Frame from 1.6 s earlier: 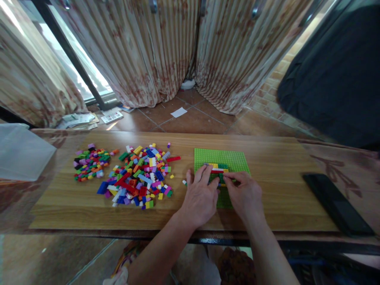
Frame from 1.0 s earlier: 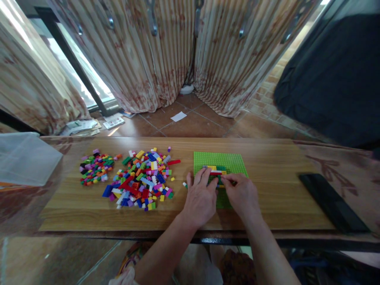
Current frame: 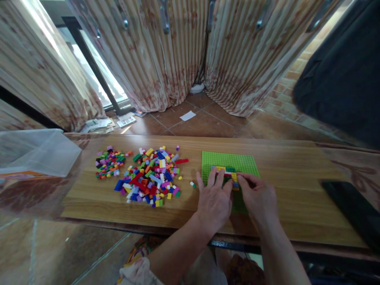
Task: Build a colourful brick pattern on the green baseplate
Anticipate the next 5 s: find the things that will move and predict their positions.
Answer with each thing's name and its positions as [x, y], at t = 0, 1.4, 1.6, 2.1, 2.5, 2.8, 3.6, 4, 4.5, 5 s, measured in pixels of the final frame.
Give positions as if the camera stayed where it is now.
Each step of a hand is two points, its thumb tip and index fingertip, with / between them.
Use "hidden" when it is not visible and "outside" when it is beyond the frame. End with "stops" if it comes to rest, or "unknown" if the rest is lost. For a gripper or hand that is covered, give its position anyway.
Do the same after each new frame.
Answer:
left hand: [230, 193]/[233, 183] [225, 189]/[226, 187] stops

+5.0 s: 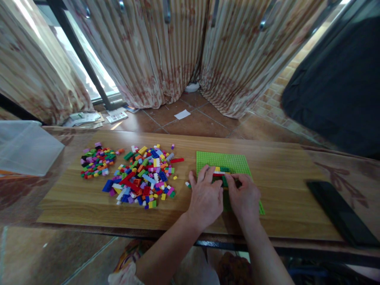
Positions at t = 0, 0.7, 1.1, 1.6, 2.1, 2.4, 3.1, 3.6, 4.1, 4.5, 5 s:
left hand: [220, 189]/[222, 189] [219, 188]/[221, 189] [220, 189]/[222, 188] [220, 189]/[222, 187] [220, 190]/[223, 186] [221, 193]/[225, 181] [223, 190]/[225, 182] [206, 172]/[209, 164] [141, 148]/[152, 154] [114, 150]/[125, 161] [103, 150]/[112, 161]
right hand: [228, 174]/[228, 180] [229, 174]/[227, 179] [228, 180]/[228, 180] [230, 181]/[227, 182] [230, 181]/[226, 182] [230, 180]/[226, 182] [229, 181]/[226, 182] [242, 171]/[241, 170] [201, 181]/[198, 180] [181, 182]/[178, 180] [170, 166]/[171, 159]

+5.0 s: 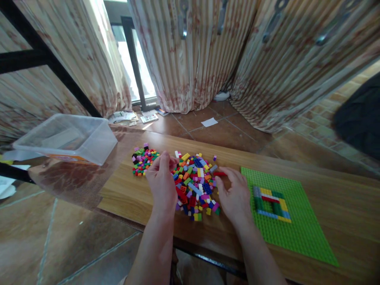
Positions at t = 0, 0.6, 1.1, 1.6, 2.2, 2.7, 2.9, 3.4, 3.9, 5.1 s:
grey brick: [214, 169] [213, 169] [261, 181] [281, 200] [273, 207] [274, 208] [273, 208] [271, 207] [270, 207] [276, 209]
left hand: [168, 153]/[174, 164] [171, 152]/[175, 162] [218, 169]/[220, 178] [255, 197]/[262, 200] [257, 201]/[264, 202] [259, 204]/[265, 201] [260, 205]/[265, 201] [258, 204]/[265, 201] [259, 205]/[265, 201] [265, 202]/[266, 205]
right hand: [219, 177]/[218, 170] [211, 171]/[208, 166] [256, 186]/[258, 175] [285, 206]/[276, 193] [279, 210]/[267, 197] [282, 206]/[275, 206] [281, 205]/[274, 208] [273, 209]/[266, 204] [271, 209]/[265, 203] [277, 207]/[271, 206]

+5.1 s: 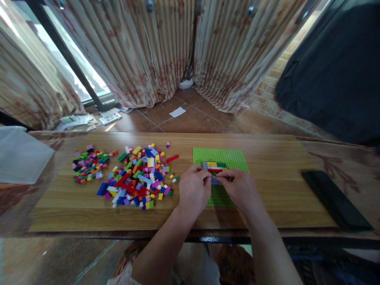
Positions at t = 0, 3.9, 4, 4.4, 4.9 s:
small light blue brick: hidden hidden [154, 155] [172, 156] [187, 163]
small yellow brick: hidden hidden [153, 154] [169, 156] [185, 163]
left hand: [209, 176]/[212, 178] [155, 172]/[175, 181] [147, 169]/[168, 176] [169, 160]/[170, 156] [191, 166]/[193, 165]

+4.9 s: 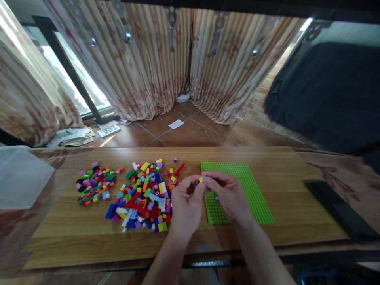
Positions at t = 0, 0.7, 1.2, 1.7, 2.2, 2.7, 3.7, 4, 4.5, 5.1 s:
small light blue brick: [204, 180] [224, 181] [232, 178] [229, 188] [227, 189] [241, 190] stops
small yellow brick: [201, 180] [212, 180] [208, 179] [196, 184] [197, 183] [196, 184] [219, 184] [227, 186] [229, 186] [218, 192]
purple square brick: hidden hidden hidden [192, 187] [194, 187] [193, 186] [199, 186] stops
left hand: [207, 182]/[208, 181] [220, 185]/[218, 182] [212, 182]/[212, 181] [192, 188]/[195, 185] [191, 189]/[196, 182] [191, 188]/[195, 181] [219, 187]/[221, 183] [228, 191]/[230, 183] [230, 192]/[231, 181] [217, 196]/[222, 190]
right hand: [203, 180]/[203, 175] [214, 179]/[212, 178] [225, 177]/[222, 172] [225, 189]/[218, 185] [225, 188]/[215, 186] [238, 179]/[231, 178] [233, 183]/[227, 181] [231, 189]/[227, 185] [233, 189]/[227, 186] [237, 187]/[228, 184]

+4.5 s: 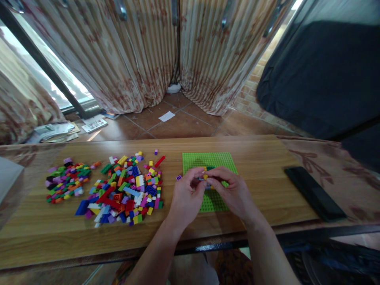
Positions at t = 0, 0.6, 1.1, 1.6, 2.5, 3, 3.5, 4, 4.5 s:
green baseplate: [211, 181] [211, 181] [217, 181] stops
small yellow brick: [205, 177] [196, 183] hidden hidden hidden hidden hidden hidden hidden
left hand: [206, 182]/[208, 171] [195, 187]/[201, 181] [200, 188]/[205, 180] [200, 188]/[206, 180] [201, 189]/[209, 182] [201, 189]/[211, 183] [208, 197]/[215, 186] [208, 197]/[214, 187] [207, 197]/[214, 184]
right hand: [208, 179]/[203, 177] [215, 177]/[206, 175] [219, 177]/[207, 174] [233, 174]/[228, 167] [223, 175]/[216, 171] [220, 183]/[210, 180] [217, 183]/[212, 179] [218, 176]/[216, 174] [216, 176]/[214, 176]

